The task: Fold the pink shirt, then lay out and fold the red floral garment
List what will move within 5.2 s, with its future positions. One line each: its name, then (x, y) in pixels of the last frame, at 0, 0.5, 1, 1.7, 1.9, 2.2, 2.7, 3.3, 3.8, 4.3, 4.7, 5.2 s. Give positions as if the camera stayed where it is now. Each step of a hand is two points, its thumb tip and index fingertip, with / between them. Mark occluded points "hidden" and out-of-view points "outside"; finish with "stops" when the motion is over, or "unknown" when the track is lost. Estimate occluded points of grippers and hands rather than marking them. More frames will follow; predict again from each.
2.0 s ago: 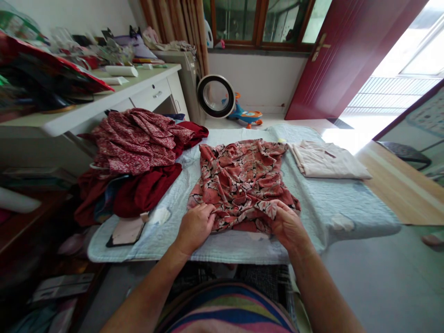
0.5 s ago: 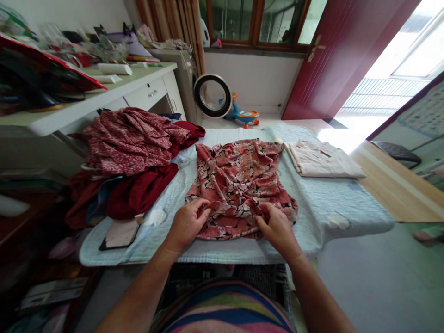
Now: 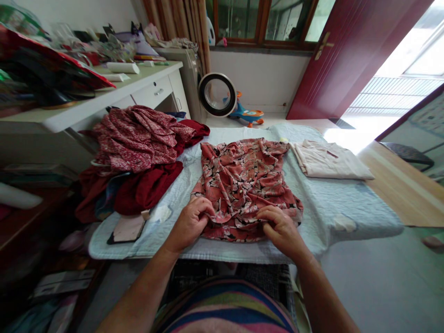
red floral blouse: (243, 188) (244, 188) (243, 188) (243, 184) (244, 188) (244, 188) (244, 187) (242, 186) (244, 184) (243, 172) (244, 171) (243, 175)
left hand: (207, 215)/(213, 218) (211, 225)/(222, 208) (197, 220)/(207, 216) (203, 209)/(205, 210) (203, 220)/(205, 214) (201, 219)/(203, 218) (202, 217)/(203, 214) (200, 215)/(201, 218) (199, 223)/(214, 218) (189, 179)/(192, 183) (191, 180)/(193, 181) (213, 205)/(214, 190)
right hand: (267, 224)/(256, 223) (268, 215)/(265, 207) (276, 227)/(271, 224) (285, 229)/(279, 226) (278, 229)/(276, 230) (269, 231)/(270, 229) (277, 230)/(276, 233) (276, 237)/(273, 235) (295, 229)/(287, 226) (292, 185)/(286, 186) (290, 205)/(282, 194) (273, 198)/(267, 192)

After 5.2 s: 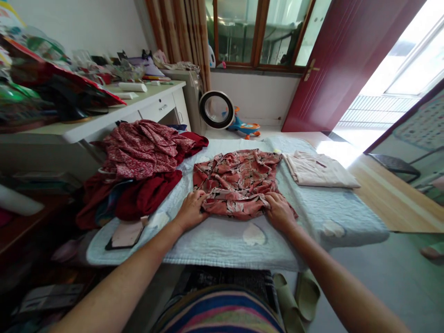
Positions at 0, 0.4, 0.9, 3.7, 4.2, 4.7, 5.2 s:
red floral blouse: (238, 183) (237, 183) (237, 182) (238, 210) (239, 183) (238, 192) (238, 194)
left hand: (209, 212)/(211, 197) (211, 209)/(212, 199) (210, 208)/(212, 198) (206, 170)/(204, 181) (209, 142)/(212, 141) (214, 158)/(213, 158) (219, 158)/(215, 159)
right hand: (266, 205)/(261, 199) (265, 207)/(261, 200) (265, 208)/(262, 201) (270, 184)/(275, 191) (269, 150)/(266, 149) (258, 160)/(260, 162) (255, 157)/(257, 158)

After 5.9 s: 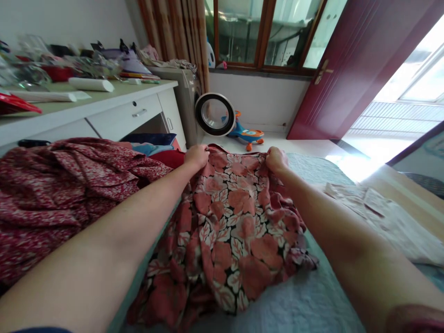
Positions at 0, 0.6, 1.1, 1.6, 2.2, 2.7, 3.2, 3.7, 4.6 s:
red floral blouse: (232, 225) (230, 226) (232, 222) (232, 222) (236, 219) (237, 221) (238, 225) (237, 229) (234, 252)
left hand: (208, 153)/(209, 153) (222, 191)/(221, 179) unknown
right hand: (267, 156)/(267, 156) (251, 180)/(251, 174) (282, 198)/(282, 196) (290, 208)/(286, 205) (310, 200)/(307, 187) (304, 226)/(301, 215) (360, 212)/(353, 200) (302, 270)/(307, 272) outside/(302, 329)

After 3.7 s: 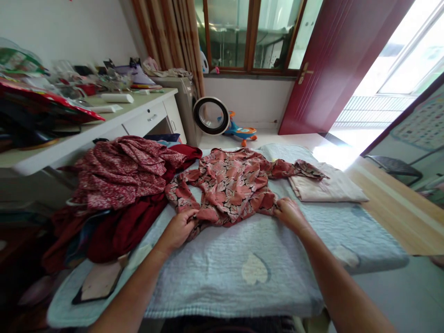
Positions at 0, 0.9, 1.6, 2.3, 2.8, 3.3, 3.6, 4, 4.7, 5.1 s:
red floral blouse: (231, 186) (230, 196) (230, 194) (231, 192) (232, 197) (231, 197) (231, 199) (231, 202) (233, 199) (227, 202)
left hand: (201, 220)/(203, 213) (190, 247)/(192, 225) (188, 216)/(188, 209) (202, 227)/(205, 228) (236, 279)/(243, 268) (236, 262)/(238, 260) (243, 274)/(249, 270) (215, 262)/(222, 261) (173, 216)/(172, 215) (153, 214)/(154, 210)
right hand: (272, 208)/(275, 209) (274, 241)/(270, 233) (276, 211)/(279, 204) (252, 231)/(249, 234) (261, 233)/(256, 222) (253, 235)/(248, 233) (249, 249)/(241, 251) (250, 267)/(245, 272) (247, 250)/(243, 253) (248, 250)/(244, 253)

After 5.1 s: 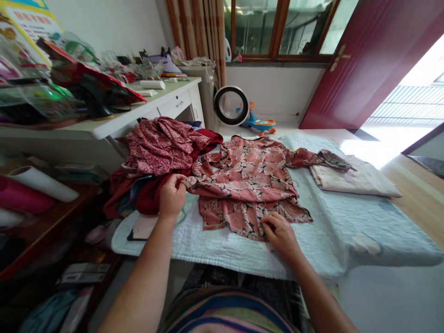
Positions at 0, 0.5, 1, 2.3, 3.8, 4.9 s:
left hand: (186, 182)/(186, 179) (197, 209)/(199, 214) (204, 213)/(201, 213) (212, 213)/(218, 207) (255, 240)/(252, 239) (254, 233)/(257, 233)
right hand: (265, 224)/(261, 226) (264, 223)/(261, 226) (258, 208)/(255, 210) (290, 203)/(288, 202) (325, 213)/(322, 212) (330, 231)/(321, 228)

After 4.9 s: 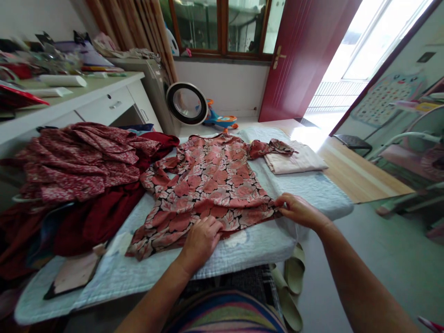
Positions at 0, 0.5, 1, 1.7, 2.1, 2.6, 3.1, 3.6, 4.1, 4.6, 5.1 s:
left hand: (218, 233)/(221, 232) (217, 234)/(224, 230) (218, 234)/(224, 233) (218, 235)/(224, 233) (218, 235)/(224, 233) (217, 235)/(221, 235) (216, 236)/(220, 237) (210, 236)/(217, 240) (216, 236)/(220, 235) (213, 241)/(219, 239) (220, 237)/(221, 234)
right hand: (283, 209)/(276, 209) (287, 206)/(282, 207) (289, 201)/(285, 204) (278, 190)/(281, 195) (276, 199)/(275, 190) (277, 203)/(280, 205) (267, 206)/(267, 208) (226, 235)/(222, 237) (226, 229)/(224, 234) (229, 236)/(224, 237) (226, 232)/(222, 236)

